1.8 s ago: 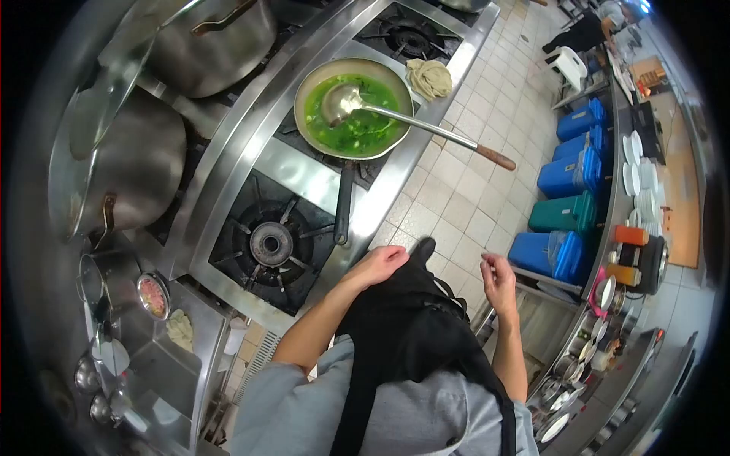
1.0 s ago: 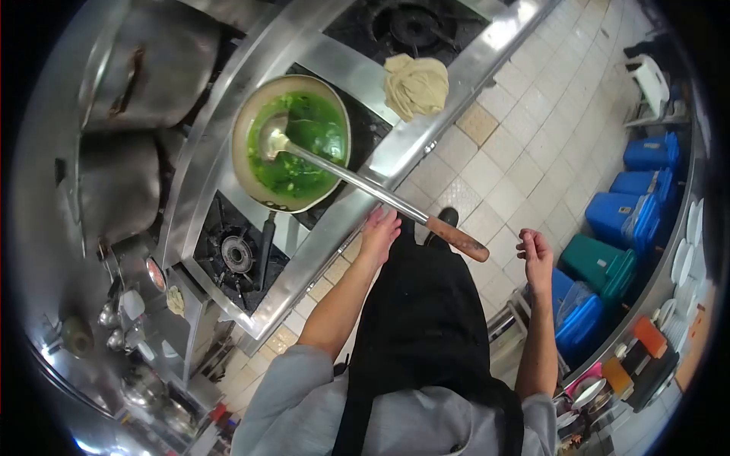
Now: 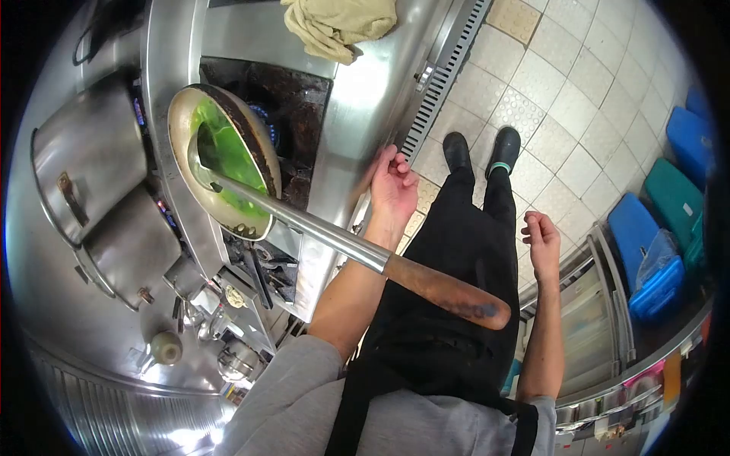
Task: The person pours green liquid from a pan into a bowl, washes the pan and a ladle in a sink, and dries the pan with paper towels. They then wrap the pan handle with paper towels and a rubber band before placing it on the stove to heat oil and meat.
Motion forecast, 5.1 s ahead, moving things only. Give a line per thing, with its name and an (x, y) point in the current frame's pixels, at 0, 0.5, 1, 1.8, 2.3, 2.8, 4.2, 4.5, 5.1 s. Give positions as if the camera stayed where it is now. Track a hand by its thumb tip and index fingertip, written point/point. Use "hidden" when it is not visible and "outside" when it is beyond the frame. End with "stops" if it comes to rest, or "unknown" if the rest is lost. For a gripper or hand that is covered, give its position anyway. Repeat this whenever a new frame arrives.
frying pan with black handle: (224, 163) (224, 163) (224, 163) (221, 167) (214, 180) (225, 150) (207, 188) stops
steel ladle with wooden handle: (319, 229) (319, 229) (319, 229) (236, 233) (228, 230) (229, 218) (226, 214) (223, 203) (243, 236)
left hand: (390, 147)/(392, 152) (391, 150)/(388, 151) (367, 298)/(370, 288) (258, 301)/(248, 285) (251, 309)/(246, 294) (282, 290)/(282, 284) (270, 324)/(258, 300) stops
right hand: (531, 216)/(526, 215) (528, 212)/(523, 211) (523, 246)/(524, 216) (304, 332)/(266, 291) (286, 326)/(251, 284) (300, 327)/(274, 283) (278, 307)/(255, 261) (272, 298)/(259, 248) (268, 315)/(272, 265)

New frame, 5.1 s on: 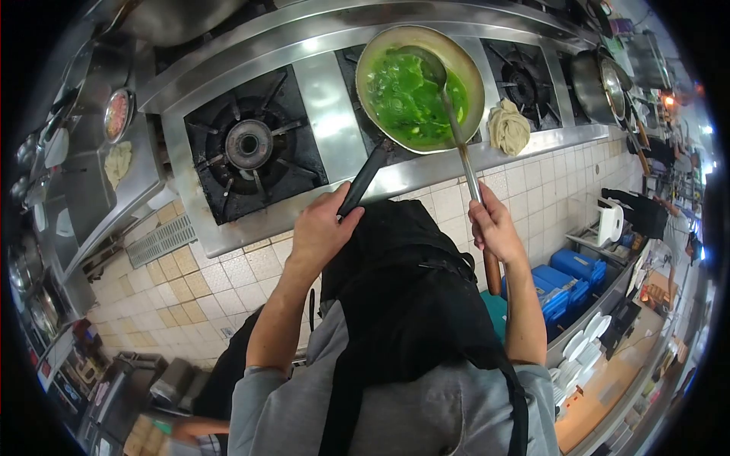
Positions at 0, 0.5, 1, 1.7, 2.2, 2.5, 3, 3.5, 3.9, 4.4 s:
frying pan with black handle: (420, 90) (420, 90) (420, 90) (418, 83) (418, 83) (418, 83) (422, 88) (420, 90) (474, 106) (571, 190)
steel ladle with wooden handle: (463, 154) (452, 173) (451, 176) (508, 189) (505, 173) (479, 158) (508, 187) (529, 237) (568, 253) (590, 324)
left hand: (360, 211)/(348, 183) (361, 211)/(350, 183) (362, 205)/(349, 179) (476, 109)/(472, 76) (141, 343)/(457, 381) (155, 439)/outside (368, 193)/(352, 171) (355, 165)/(335, 160) (411, 192)/(381, 181) (536, 254)/(532, 247)
right hand: (472, 204)/(473, 183) (473, 225)/(460, 211) (485, 221)/(460, 207) (508, 267)/(509, 234) (508, 253)/(507, 223) (485, 247)/(495, 213) (498, 261)/(506, 227) (517, 285)/(512, 247) (550, 304)/(550, 265) (574, 351)/(579, 328)

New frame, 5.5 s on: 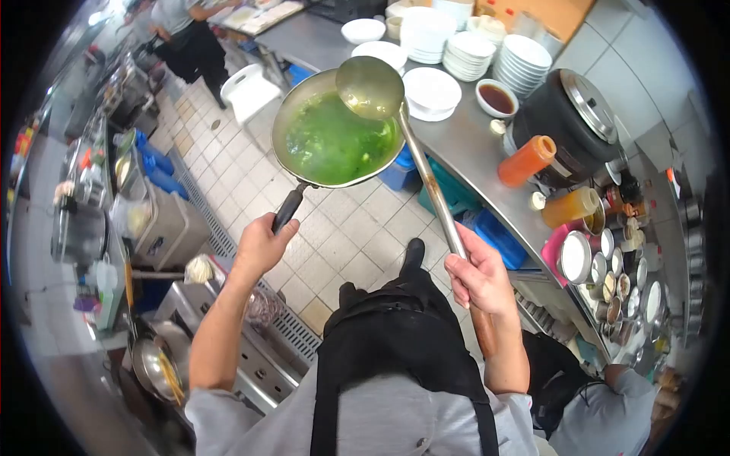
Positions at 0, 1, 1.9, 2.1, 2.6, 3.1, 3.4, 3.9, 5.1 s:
frying pan with black handle: (338, 129) (397, 60) (399, 52) (401, 50) (409, 43) (410, 43) (411, 49) (413, 47) (423, 43)
steel ladle with wooden handle: (436, 194) (486, 89) (470, 92) (460, 84) (440, 71) (444, 77) (444, 69) (443, 72) (465, 78)
left hand: (297, 224)/(280, 235) (358, 82)/(340, 87) (353, 60)/(338, 61) (355, 55)/(340, 55) (358, 46)/(345, 46) (354, 46)/(342, 45) (349, 50)/(339, 49) (351, 42)/(342, 41) (359, 44)/(349, 43)
right hand: (449, 260)/(447, 226) (495, 120)/(494, 115) (475, 121)/(480, 113) (467, 114)/(474, 100) (452, 103)/(456, 83) (460, 112)/(461, 87) (454, 104)/(458, 81) (457, 108)/(459, 83) (462, 105)/(470, 97)

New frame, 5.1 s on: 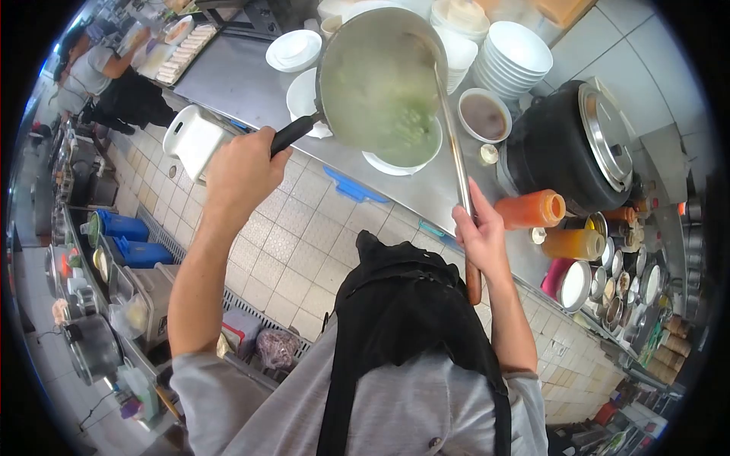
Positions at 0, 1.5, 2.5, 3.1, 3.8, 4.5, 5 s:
frying pan with black handle: (381, 81) (391, 70) (365, 56) (615, 231) (596, 368) (571, 431) outside
steel ladle with wooden handle: (456, 154) (449, 195) (491, 197) (594, 398) (575, 439) outside outside
left hand: (285, 151)/(270, 148) (279, 152)/(267, 144) (304, 157)/(284, 168) (561, 367)/(562, 354) (595, 385)/(596, 379) (572, 442)/(573, 440) outside/(570, 455)
right hand: (456, 212)/(464, 182) (476, 264)/(482, 227) (492, 297)/(494, 253) (549, 438)/(565, 414) (566, 448)/(570, 438) outside outside

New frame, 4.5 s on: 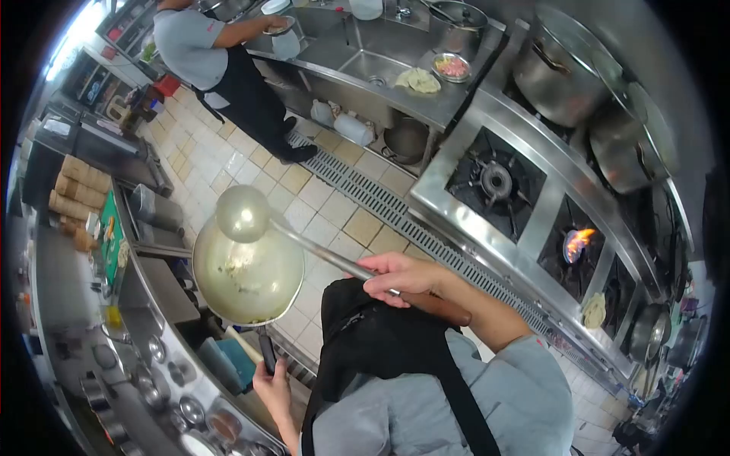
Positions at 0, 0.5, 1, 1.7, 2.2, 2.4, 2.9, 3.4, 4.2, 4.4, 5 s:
frying pan with black handle: (248, 268) (254, 136) (346, 51) (383, 75) (380, 81) stops
steel ladle with wooden handle: (331, 258) (298, 98) (392, 60) (390, 47) (381, 51) (377, 50) (376, 37) (374, 39) (366, 26) (376, 30) (366, 30)
left hand: (282, 359)/(282, 366) (229, 185)/(223, 191) (299, 63)/(292, 66) (337, 60)/(336, 62) (400, 9)/(404, 14) (413, 7)/(417, 11) (396, 30)/(399, 31) (386, 30)/(387, 33) (383, 41)/(378, 45) (381, 44)/(370, 47) (387, 27)/(386, 31)
right hand: (368, 289)/(352, 283) (316, 117)/(308, 117) (390, 80)/(391, 80) (381, 52)/(390, 54) (369, 54)/(380, 51) (362, 52)/(374, 47) (368, 42)/(377, 35) (359, 42)/(372, 41) (351, 24)/(356, 31) (357, 28)/(365, 34) (348, 27)/(355, 33)

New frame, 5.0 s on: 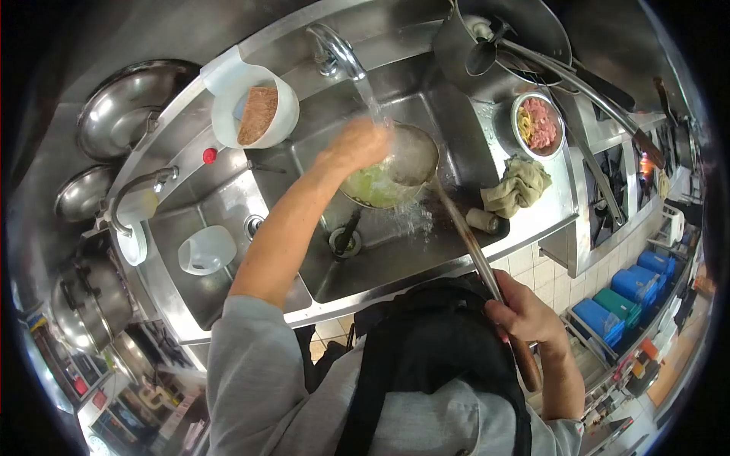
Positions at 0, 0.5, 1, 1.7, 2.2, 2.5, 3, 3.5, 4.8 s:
steel ladle with wooden handle: (468, 242) (445, 236) (440, 237) (454, 233) (452, 221) (455, 211) (455, 208) (478, 244) (613, 142)
left hand: (384, 131)/(381, 134) (389, 144)/(400, 125) (407, 139)/(377, 128) (412, 158)/(411, 152) (426, 153)/(421, 145) (403, 138)/(401, 122) (418, 153)/(413, 148) (404, 137)/(418, 143) (471, 225)/(479, 205)
right hand: (491, 307)/(482, 281) (467, 285)/(454, 263) (449, 282)/(438, 259) (499, 295)/(496, 256) (490, 267)/(482, 231) (492, 257)/(485, 222) (482, 248)/(478, 213) (514, 322)/(518, 288) (632, 175)/(630, 133)

